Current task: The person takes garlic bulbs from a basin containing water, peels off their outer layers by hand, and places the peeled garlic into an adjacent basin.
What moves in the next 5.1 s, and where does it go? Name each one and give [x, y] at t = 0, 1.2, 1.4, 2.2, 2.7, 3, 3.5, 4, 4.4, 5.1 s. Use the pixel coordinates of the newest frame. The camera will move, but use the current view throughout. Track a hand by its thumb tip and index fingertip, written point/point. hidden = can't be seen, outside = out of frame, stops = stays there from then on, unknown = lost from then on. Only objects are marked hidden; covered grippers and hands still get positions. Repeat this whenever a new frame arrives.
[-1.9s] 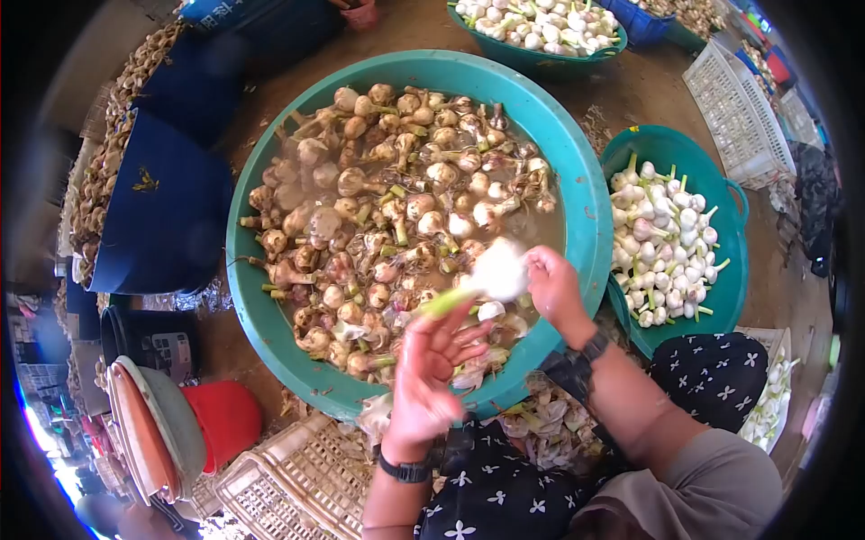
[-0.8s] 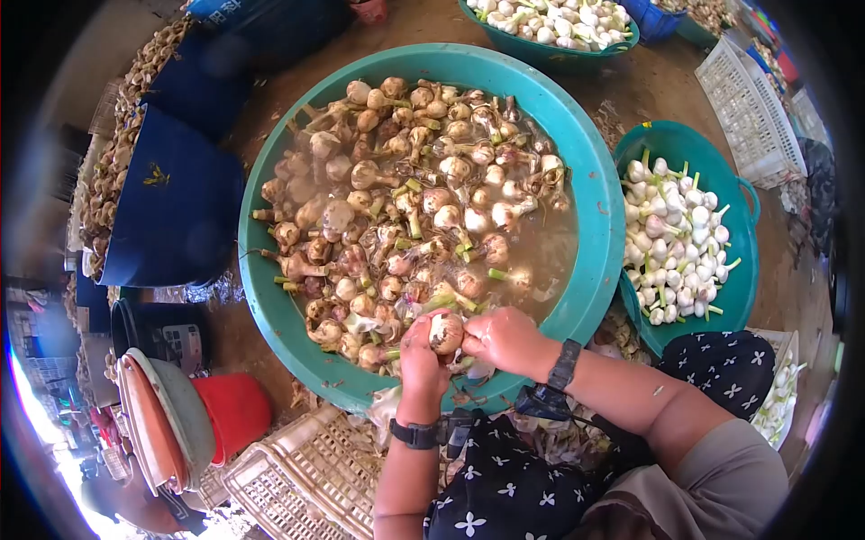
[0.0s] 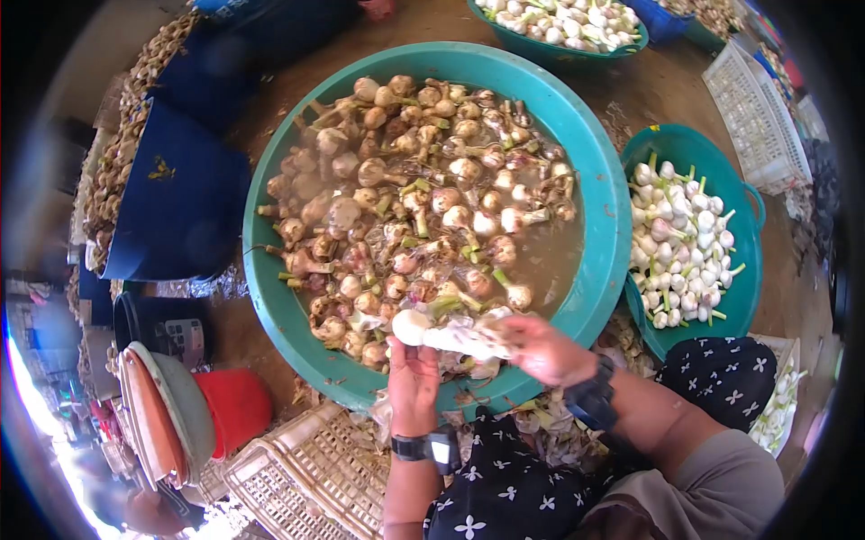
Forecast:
garlic bulb: hidden [445, 357] [443, 352] [427, 351] [408, 354] [253, 490] hidden hidden hidden hidden
garlic bulb: hidden hidden hidden hidden hidden hidden hidden [473, 332] [449, 344] [431, 338]
left hand: [399, 335]/[404, 321] [443, 344]/[449, 335] [444, 348]/[443, 319] [403, 353]/[399, 346] [376, 344]/[396, 337] [268, 458]/[268, 440] [427, 331]/[425, 311] [450, 321]/[455, 310] [449, 336]/[453, 317] [421, 343]/[419, 324]
right hand: [504, 328]/[488, 316] [470, 354]/[472, 350] [462, 348]/[464, 350] [465, 338]/[459, 322] [484, 336]/[476, 324] [482, 275]/[480, 273] [501, 279]/[499, 258] [499, 340]/[479, 311] [472, 343]/[480, 349] [471, 325]/[451, 329]

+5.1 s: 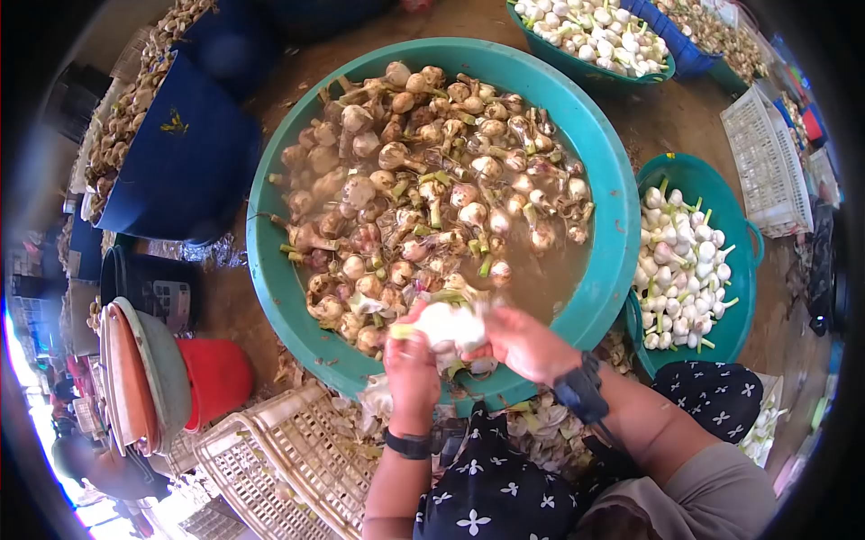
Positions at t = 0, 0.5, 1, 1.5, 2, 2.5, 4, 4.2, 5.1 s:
garlic bulb: [441, 325] [281, 420] [370, 380] [246, 485] hidden hidden hidden hidden hidden
garlic bulb: hidden hidden hidden hidden [434, 333] [444, 347] hidden hidden hidden
garlic bulb: hidden hidden hidden hidden hidden hidden [466, 328] [467, 344] [418, 323]
left hand: [428, 330]/[428, 311] [271, 398]/[269, 388] [318, 365]/[350, 356] [243, 467]/[237, 427] [409, 313]/[419, 302] [438, 340]/[442, 308] [455, 313]/[458, 316] [468, 320]/[468, 337] [405, 324]/[412, 315]
right hand: [485, 316]/[463, 318] [505, 317]/[502, 308] [409, 363]/[404, 372] [515, 251]/[531, 236] [465, 318]/[465, 303] [465, 327]/[466, 344] [491, 329]/[491, 329] [478, 346]/[489, 344] [517, 318]/[506, 329]

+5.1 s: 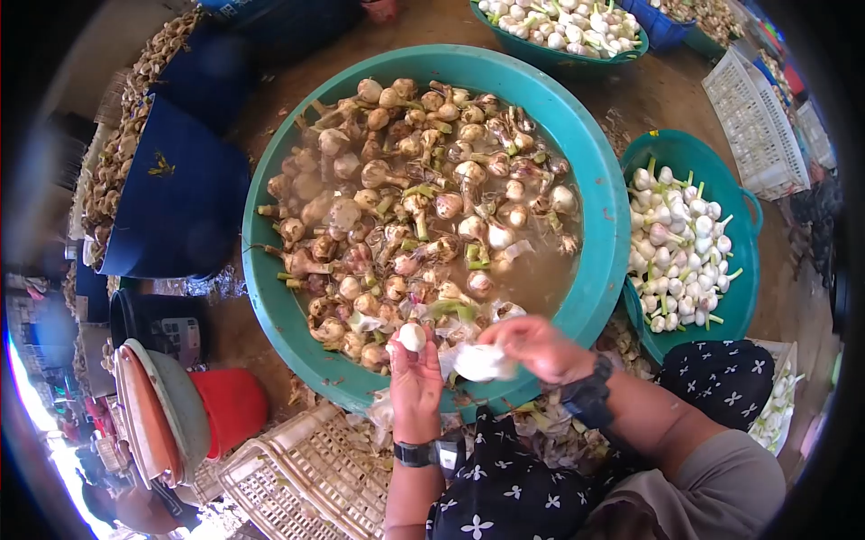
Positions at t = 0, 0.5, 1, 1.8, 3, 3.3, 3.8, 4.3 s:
garlic bulb: [412, 337] [730, 284] hidden hidden hidden hidden hidden hidden
garlic bulb: hidden hidden [443, 344] [452, 329] hidden hidden hidden hidden
garlic bulb: hidden hidden hidden hidden [436, 333] [447, 341] [455, 357] [471, 338]
left hand: [399, 340]/[405, 330] [470, 348]/[439, 281] [429, 324]/[441, 324] [443, 341]/[439, 322] [426, 321]/[442, 325] [443, 328]/[457, 327] [460, 363]/[449, 320] [469, 359]/[473, 336]
right hand: [505, 324]/[495, 336] [502, 259]/[502, 247] [469, 351]/[470, 347] [471, 327]/[462, 334] [462, 335]/[461, 323] [469, 335]/[480, 337] [465, 338]/[463, 343] [469, 317]/[467, 326]

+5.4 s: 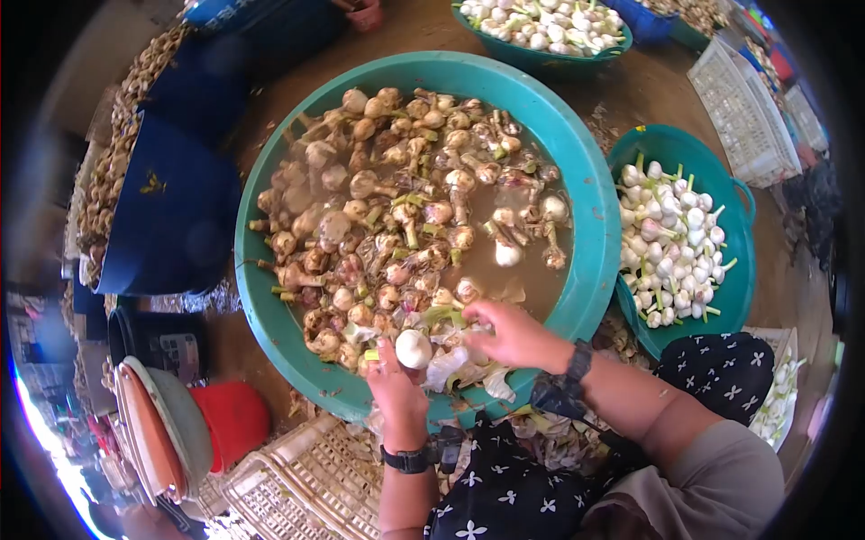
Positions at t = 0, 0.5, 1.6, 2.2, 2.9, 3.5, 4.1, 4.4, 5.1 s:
garlic bulb: [507, 252] [431, 325] [396, 344] [742, 240] hidden hidden hidden hidden hidden
garlic bulb: hidden hidden hidden hidden [443, 333] [436, 336] [661, 287] hidden hidden
garlic bulb: hidden hidden hidden hidden hidden hidden hidden [441, 323] [440, 357]
left hand: [384, 336]/[397, 337] [413, 321]/[424, 308] [375, 344]/[388, 336] [435, 334]/[438, 292] [428, 319]/[446, 316] [418, 341]/[410, 328] [442, 339]/[416, 286] [423, 316]/[438, 314] [421, 349]/[433, 320]
right hand: [475, 324]/[475, 299] [443, 287]/[439, 276] [510, 311]/[495, 311] [484, 225]/[497, 226] [461, 333]/[462, 348] [468, 332]/[457, 338] [512, 286]/[519, 273] [464, 318]/[478, 320] [454, 343]/[461, 360]

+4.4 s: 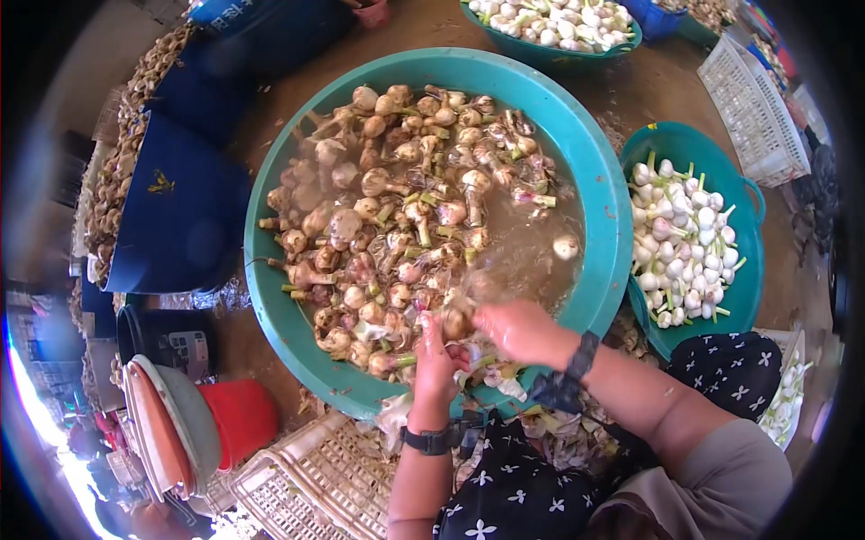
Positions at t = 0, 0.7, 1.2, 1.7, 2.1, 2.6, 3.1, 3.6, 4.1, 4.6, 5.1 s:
garlic bulb: [454, 323] [452, 357] [448, 339] [412, 342] [367, 404] hidden hidden hidden hidden hidden hidden
garlic bulb: hidden hidden hidden hidden hidden [484, 284] [445, 353] [456, 351] [410, 370] [409, 364] [412, 363]
left hand: [436, 315]/[450, 313] [434, 349]/[447, 320] [449, 355]/[440, 334] [402, 347]/[415, 339] [349, 398]/[348, 392] [422, 353]/[421, 340] [426, 340]/[443, 332] [446, 366]/[447, 345] [399, 355]/[403, 357] [381, 357]/[398, 361] [381, 352]/[406, 362]
right hand: [477, 317]/[491, 320] [466, 342]/[473, 359] [466, 330]/[455, 336] [540, 335]/[527, 333] [517, 351]/[517, 340] [495, 290]/[502, 295] [459, 342]/[466, 350] [459, 328]/[454, 340] [479, 351]/[464, 320] [491, 351]/[477, 341] [466, 403]/[458, 396]

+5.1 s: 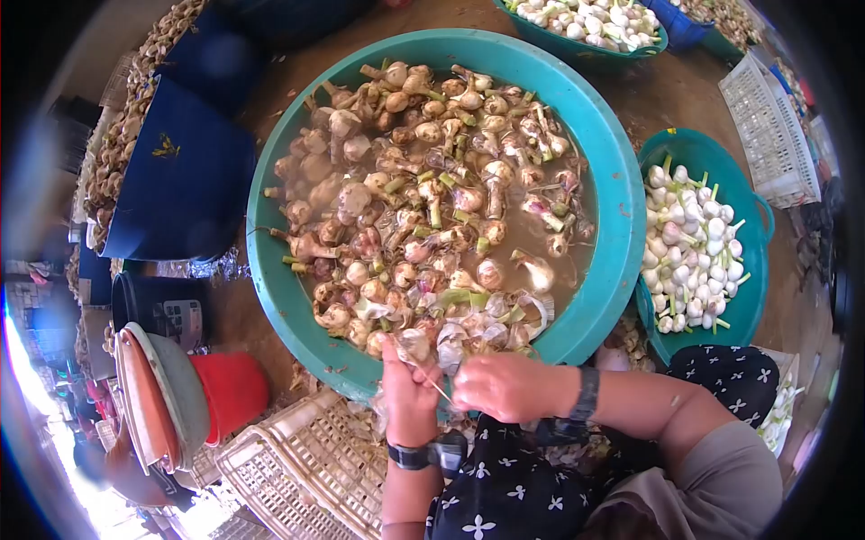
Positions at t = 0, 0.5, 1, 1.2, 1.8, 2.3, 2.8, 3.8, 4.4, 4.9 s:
garlic bulb: [415, 346] [424, 348] [425, 346] [420, 346] [803, 208] hidden hidden hidden hidden hidden
garlic bulb: [539, 275] [539, 275] [539, 275] [539, 275] [480, 319] [442, 345] [455, 359] [383, 385] hidden hidden
left hand: [384, 332]/[409, 344] [384, 342]/[406, 348] [407, 351]/[415, 359] [377, 343]/[405, 345] [415, 343]/[412, 340] [442, 330]/[446, 324] [458, 355]/[455, 323] [323, 392]/[333, 378] [451, 317]/[464, 320] [441, 330]/[449, 307]
right hand: [469, 391]/[462, 383] [447, 344]/[456, 341] [444, 348]/[450, 349] [463, 345]/[469, 340] [523, 247]/[513, 229] [475, 353]/[484, 350] [469, 326]/[466, 334] [444, 389]/[430, 355] [479, 328]/[495, 325] [474, 321]/[471, 329]

